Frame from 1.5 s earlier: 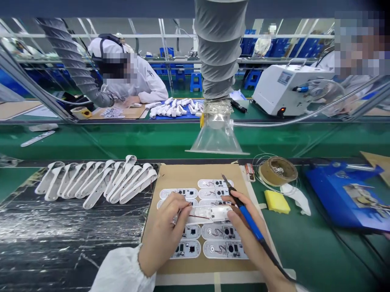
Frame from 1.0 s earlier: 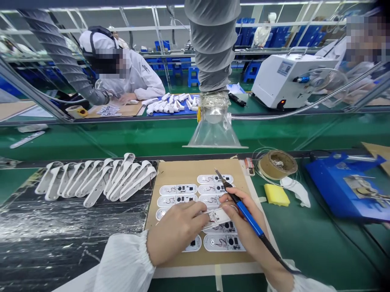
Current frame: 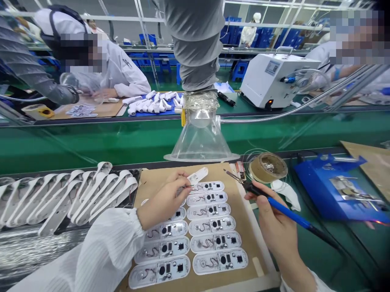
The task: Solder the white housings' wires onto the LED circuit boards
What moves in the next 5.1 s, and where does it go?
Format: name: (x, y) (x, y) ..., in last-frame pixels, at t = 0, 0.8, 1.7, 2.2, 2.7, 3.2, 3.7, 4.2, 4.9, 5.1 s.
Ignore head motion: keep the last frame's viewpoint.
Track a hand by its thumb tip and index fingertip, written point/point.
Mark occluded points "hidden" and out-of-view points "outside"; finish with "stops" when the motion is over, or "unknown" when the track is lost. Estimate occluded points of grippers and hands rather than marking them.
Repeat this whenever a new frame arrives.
blue soldering iron: (282, 208) (281, 188) (270, 183) (270, 184) (272, 187) (327, 175) (339, 181) (271, 182) (268, 180) (269, 180)
white plastic housing with wires: (190, 181) (219, 170) (221, 168) (223, 166) (224, 165) (224, 165) (220, 167) (223, 164) stops
left hand: (189, 187)/(190, 193) (218, 180)/(219, 184) (220, 181)/(222, 183) (219, 181)/(222, 182) (218, 182)/(222, 181) (220, 180)/(221, 183) (218, 178)/(219, 182) (216, 181)/(220, 182) (216, 185)/(222, 181) (217, 186)/(223, 180)
right hand: (258, 195)/(253, 183) (262, 181)/(259, 181) (254, 179)/(252, 181) (254, 180)/(251, 180) (254, 184)/(251, 182) (312, 172)/(304, 169) (320, 182)/(312, 177) (254, 180)/(251, 180) (252, 178)/(249, 179) (252, 178)/(249, 179)

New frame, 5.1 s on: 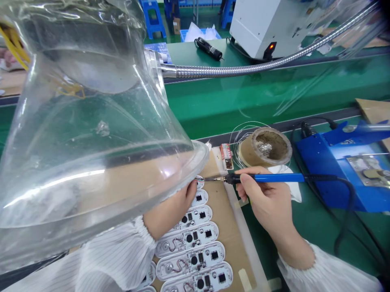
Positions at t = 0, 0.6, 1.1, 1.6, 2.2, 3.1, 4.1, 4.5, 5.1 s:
blue soldering iron: (264, 178) (263, 177) (263, 177) (264, 176) (265, 177) (262, 177) (265, 176) (267, 177) (282, 180)
white plastic housing with wires: (204, 151) (204, 151) (205, 150) (205, 150) (205, 149) (204, 152) (203, 153) (201, 156) (199, 161)
left hand: (193, 185)/(201, 177) (191, 185)/(199, 178) (190, 184)/(198, 178) (191, 184)/(199, 178) (190, 183)/(198, 178) (192, 179)/(195, 181) (192, 179)/(196, 181) (192, 179)/(195, 182) (190, 178)/(197, 180)
right hand: (240, 175)/(236, 177) (240, 172)/(236, 177) (240, 172)/(236, 178) (240, 172)/(236, 177) (242, 171)/(237, 176) (240, 173)/(235, 177) (241, 172)/(238, 176) (243, 172)/(239, 176) (256, 172)/(250, 176)

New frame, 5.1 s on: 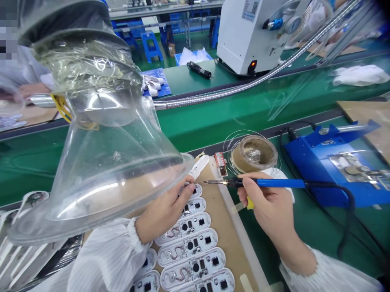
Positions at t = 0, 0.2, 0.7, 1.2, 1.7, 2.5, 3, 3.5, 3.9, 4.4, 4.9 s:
blue soldering iron: (265, 182) (269, 184) (268, 190) (260, 192) (257, 191) (258, 191) (259, 190) (256, 191) stops
right hand: (242, 177)/(239, 181) (246, 179)/(242, 183) (245, 185)/(240, 187) (237, 189)/(234, 191) (236, 189)/(232, 191) (238, 187)/(234, 189) (238, 186)/(234, 189) (236, 188)/(232, 191) stops

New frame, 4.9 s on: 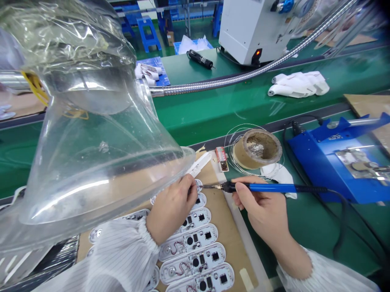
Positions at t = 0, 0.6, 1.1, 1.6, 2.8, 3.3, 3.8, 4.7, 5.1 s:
blue soldering iron: (259, 187) (260, 187) (258, 185) (259, 186) (276, 195) (271, 195) (265, 195) (235, 208) (238, 209)
white plastic housing with wires: hidden hidden hidden hidden hidden (2, 274) (24, 261) (176, 226) (183, 223)
right hand: (236, 184)/(232, 185) (238, 183)/(233, 185) (236, 182)/(232, 185) (236, 183)/(232, 185) (256, 186)/(249, 186) unknown

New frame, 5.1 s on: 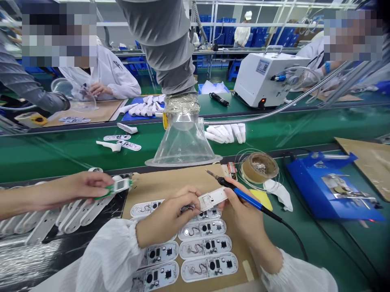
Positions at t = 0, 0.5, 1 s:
blue soldering iron: (245, 197) (251, 199) (263, 201)
white plastic housing with wires: (207, 201) (219, 206) (217, 203)
left hand: (196, 209)/(198, 216) (209, 225)/(210, 227) (208, 220)/(209, 224)
right hand: (226, 187)/(223, 177) (235, 189)/(234, 179) (244, 188)/(243, 178)

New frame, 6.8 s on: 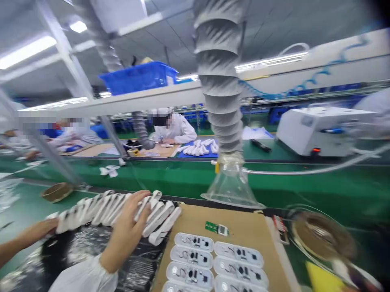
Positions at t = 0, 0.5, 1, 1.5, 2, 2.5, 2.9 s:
blue soldering iron: hidden outside outside outside outside (381, 260) outside
coil of solder wire: (317, 234) (317, 234) (312, 222) (318, 219) (325, 217) (325, 217) (323, 215)
left hand: (146, 207)/(150, 196) (255, 263)/(256, 261) (297, 237)/(301, 246) (307, 234)/(305, 239) (303, 209)/(302, 214) (303, 208)/(301, 213) (302, 213)/(301, 218)

